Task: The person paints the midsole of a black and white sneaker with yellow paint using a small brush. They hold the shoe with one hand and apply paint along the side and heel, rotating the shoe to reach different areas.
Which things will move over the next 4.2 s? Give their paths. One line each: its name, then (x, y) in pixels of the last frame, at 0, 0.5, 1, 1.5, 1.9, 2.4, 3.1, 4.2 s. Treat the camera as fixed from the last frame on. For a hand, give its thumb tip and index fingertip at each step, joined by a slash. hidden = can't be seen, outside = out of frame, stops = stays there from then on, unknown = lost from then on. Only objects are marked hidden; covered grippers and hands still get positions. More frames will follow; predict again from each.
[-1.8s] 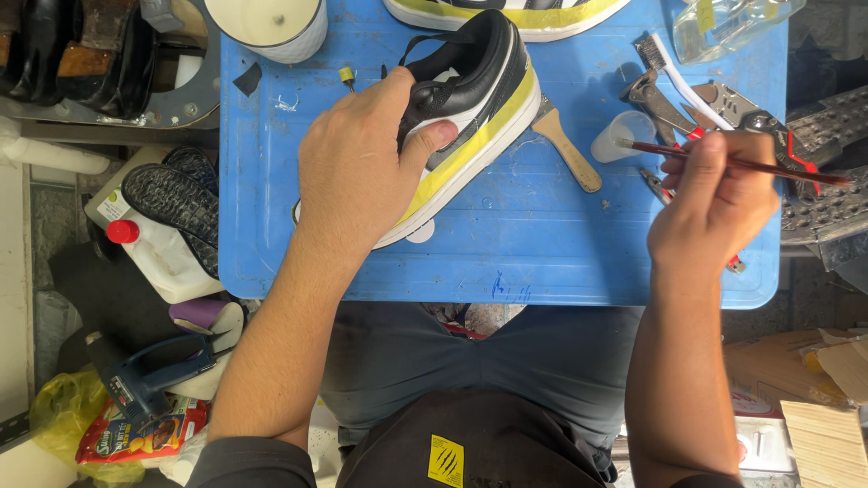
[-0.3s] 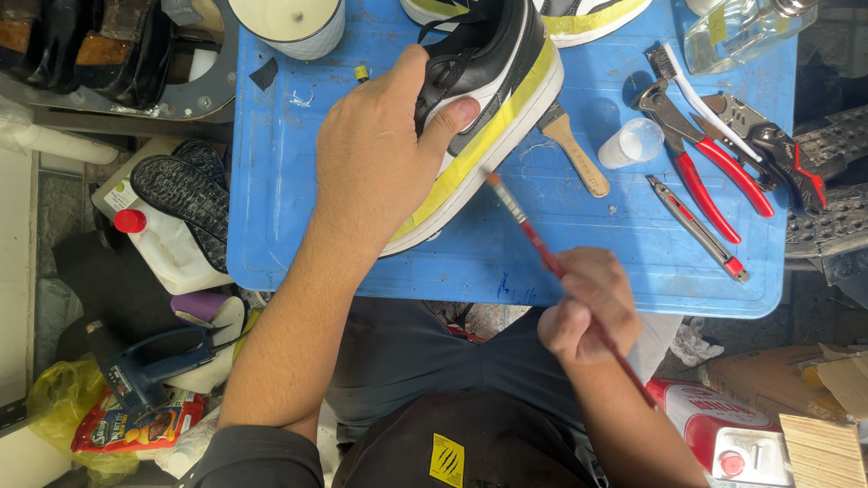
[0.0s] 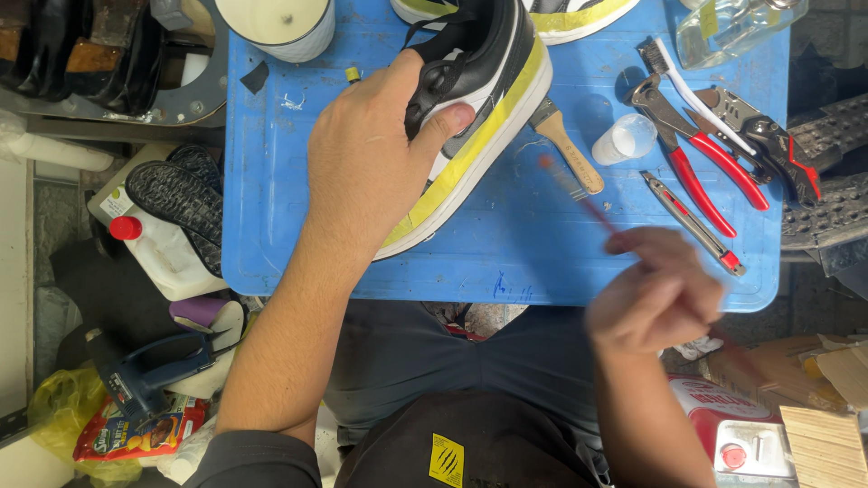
black and white sneaker with yellow tape: (452, 119) (469, 134) (466, 127) (461, 124) (461, 121) (464, 132) (485, 114) (465, 122)
thin red-handled paintbrush: (640, 258) (733, 172) (707, 228) (592, 277) (578, 278) (751, 175) (706, 229) (710, 236)
left hand: (472, 114)/(427, 77) (512, 154)/(473, 107) (506, 129)/(460, 90) (489, 110)/(435, 86) (486, 104)/(434, 82) (513, 147)/(474, 93) (519, 101)/(472, 59) (500, 99)/(450, 61)
right hand: (668, 270)/(662, 257) (726, 149)/(708, 170) (737, 234)/(717, 219) (600, 286)/(597, 267) (584, 300)/(585, 282) (771, 167)/(739, 177) (731, 238)/(718, 224) (730, 240)/(725, 227)

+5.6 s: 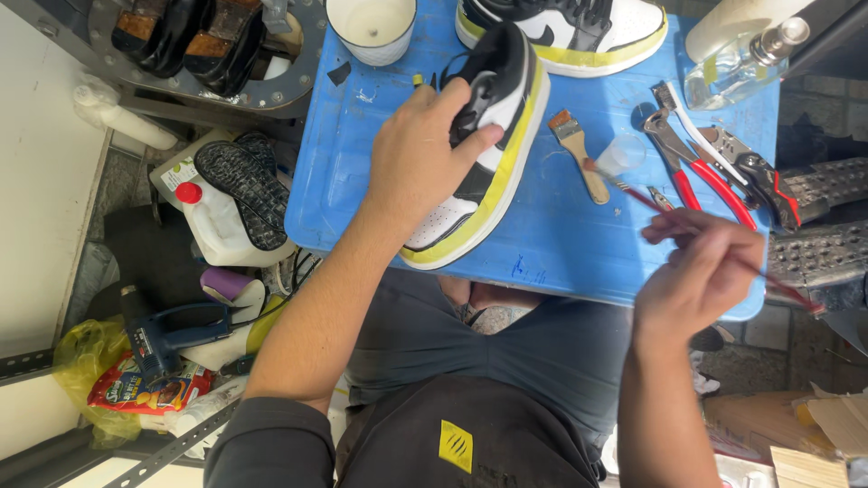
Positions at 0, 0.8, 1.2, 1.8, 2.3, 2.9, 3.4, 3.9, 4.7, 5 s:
black and white sneaker with yellow tape: (481, 144) (467, 137) (474, 137) (474, 139) (473, 140) (480, 135) (479, 132) (483, 115) (476, 121) (477, 118)
thin red-handled paintbrush: (700, 235) (632, 286) (718, 156) (727, 207) (627, 264) (645, 211) (647, 244) (628, 265) (704, 162) (726, 192)
left hand: (497, 136)/(465, 109) (480, 112)/(437, 103) (479, 116)/(436, 111) (482, 110)/(444, 115) (482, 110)/(442, 111) (481, 106)/(443, 109) (482, 104)/(444, 109) (482, 83)/(444, 84) (478, 84)/(438, 105) (480, 85)/(439, 104)
right hand: (721, 235)/(702, 238) (646, 272)/(632, 263) (710, 140)/(700, 161) (757, 208)/(736, 209) (633, 262)/(629, 250) (660, 222)/(654, 206) (659, 246)/(653, 230) (635, 271)/(632, 254) (695, 145)/(680, 162) (767, 190)/(738, 198)

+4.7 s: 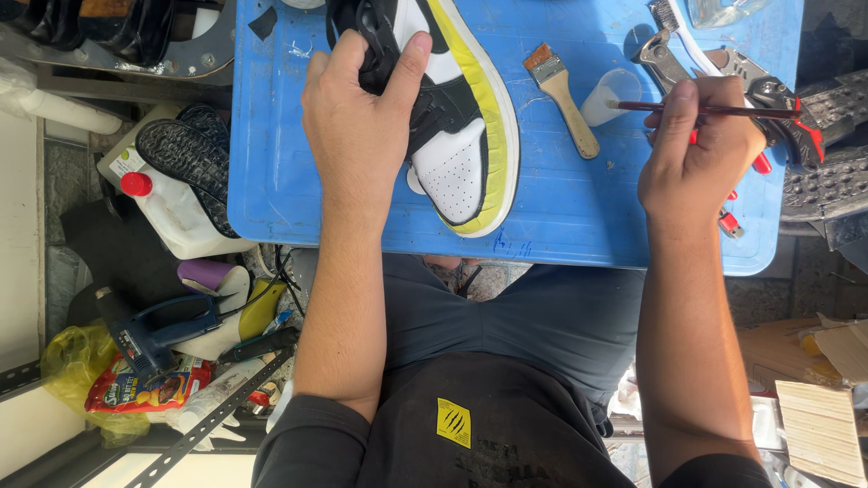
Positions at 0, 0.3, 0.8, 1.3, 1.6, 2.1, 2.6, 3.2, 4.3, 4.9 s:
black and white sneaker with yellow tape: (434, 88) (434, 84) (436, 79) (437, 80) (433, 83) (436, 85) (434, 78) (428, 84) (416, 91) (412, 88)
thin red-handled paintbrush: (705, 110) (732, 144) (626, 282) (625, 285) (749, 163) (728, 101) (640, 238) (724, 221) (732, 131) (672, 214)
left hand: (428, 43)/(387, 73) (432, 44)/(389, 71) (432, 39)/(386, 60) (431, 39)/(385, 53) (440, 49)/(384, 67) (439, 47)/(386, 75) (438, 39)/(386, 73) (440, 47)/(386, 77) (400, 136)/(376, 67) (408, 115)/(376, 75)
right hand: (694, 90)/(677, 111) (781, 140)/(747, 150) (636, 282)/(629, 262) (647, 287)/(636, 271) (783, 175)/(755, 167) (715, 79)/(694, 108) (655, 240)/(646, 223) (741, 218)/(726, 210) (801, 130)/(771, 141) (691, 215)/(671, 210)

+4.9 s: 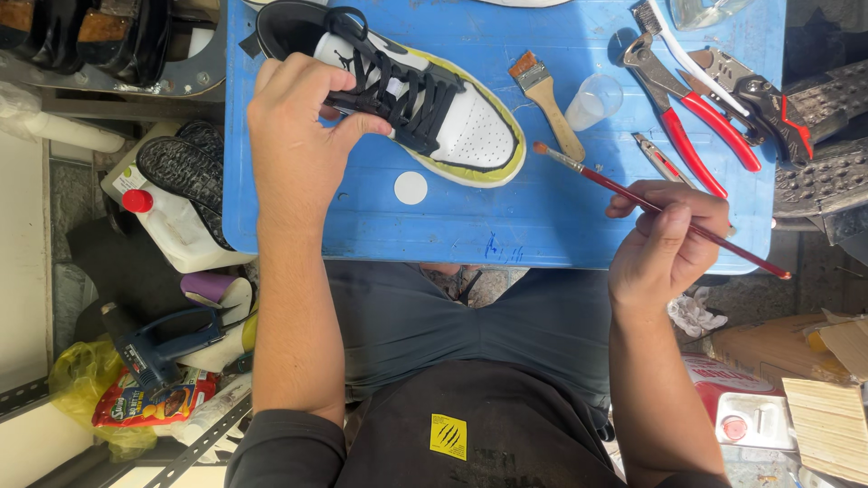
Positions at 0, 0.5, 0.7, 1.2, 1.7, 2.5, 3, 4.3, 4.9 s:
thin red-handled paintbrush: (659, 210) (623, 236) (653, 222) (676, 218) (693, 109) (613, 232) (637, 189) (661, 216) (527, 193)
left hand: (388, 122)/(353, 85) (391, 120)/(347, 91) (391, 126)/(344, 99) (389, 125)/(341, 97) (385, 125)/(338, 97) (387, 120)/(339, 92) (385, 120)/(335, 94) (374, 84)/(321, 75) (376, 79)/(333, 85)
right hand: (678, 211)/(660, 206) (634, 237)/(630, 221) (661, 228)/(654, 208) (695, 218)/(690, 207) (677, 88)/(670, 113) (620, 228)/(621, 214) (648, 193)/(641, 183) (682, 231)/(673, 207) (539, 199)/(545, 187)

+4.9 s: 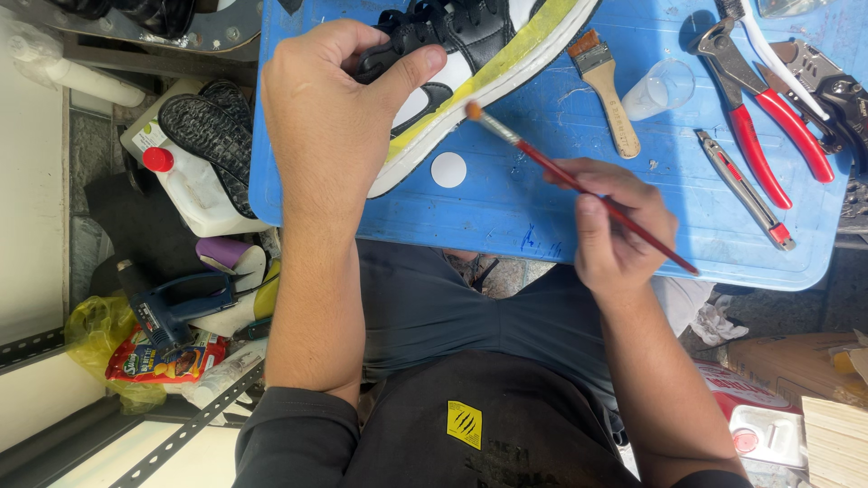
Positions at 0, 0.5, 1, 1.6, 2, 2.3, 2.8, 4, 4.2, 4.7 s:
black and white sneaker with yellow tape: (454, 65) (457, 71) (459, 95) (458, 96) (460, 98) (459, 103) (438, 105) (417, 83) (436, 73) (381, 95)
thin red-handled paintbrush: (582, 190) (791, 113) (779, 104) (598, 219) (614, 207) (672, 173) (846, 132) (824, 142) (825, 126) (806, 101)
left hand: (438, 53)/(390, 56) (447, 57)/(398, 58) (452, 58)/(409, 91) (455, 58)/(418, 94) (453, 63)/(416, 100) (460, 71)/(416, 104) (436, 129)/(387, 100) (421, 136)/(376, 113) (439, 124)/(396, 98) (394, 141)/(347, 126)
right hand: (596, 198)/(603, 185) (827, 125)/(795, 131) (821, 106)/(795, 113) (598, 224)/(609, 209) (624, 213)/(633, 199) (684, 177)/(693, 160) outside/(863, 155) (833, 176)/(845, 167) (856, 190)/(851, 169) (802, 168)/(817, 164)

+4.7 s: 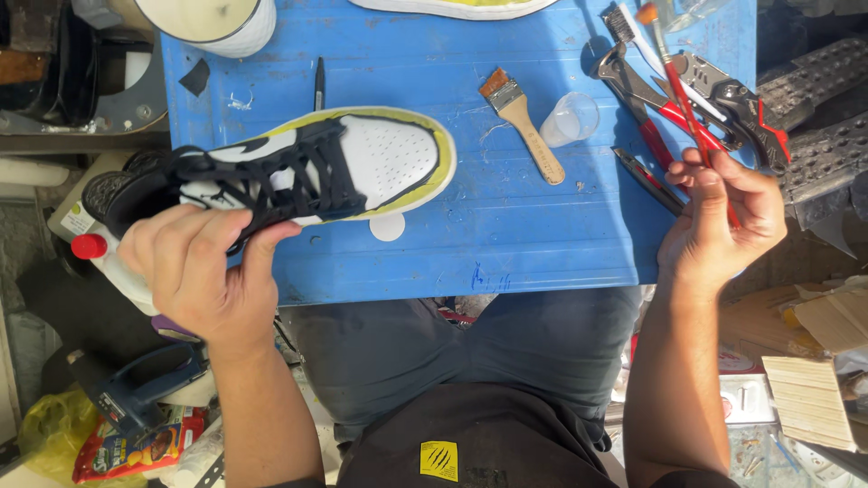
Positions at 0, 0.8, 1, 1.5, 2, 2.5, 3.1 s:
black and white sneaker with yellow tape: (278, 176) (286, 160) (282, 157) (299, 129) (320, 138) (102, 216) (105, 144)
thin red-handled paintbrush: (692, 119) (683, 88) (675, 88) (644, 111) stops
left hand: (305, 217)/(247, 218) (301, 210)/(242, 206) (297, 209)/(239, 203) (318, 185)/(258, 175) (321, 193)/(246, 182) (91, 233)/outside (25, 159)/outside
right hand: (708, 170)/(720, 164) (690, 133)/(708, 127) (684, 127)/(701, 121) (580, 265)/(616, 252) (559, 263)/(591, 269) (525, 267)/(539, 266) outside

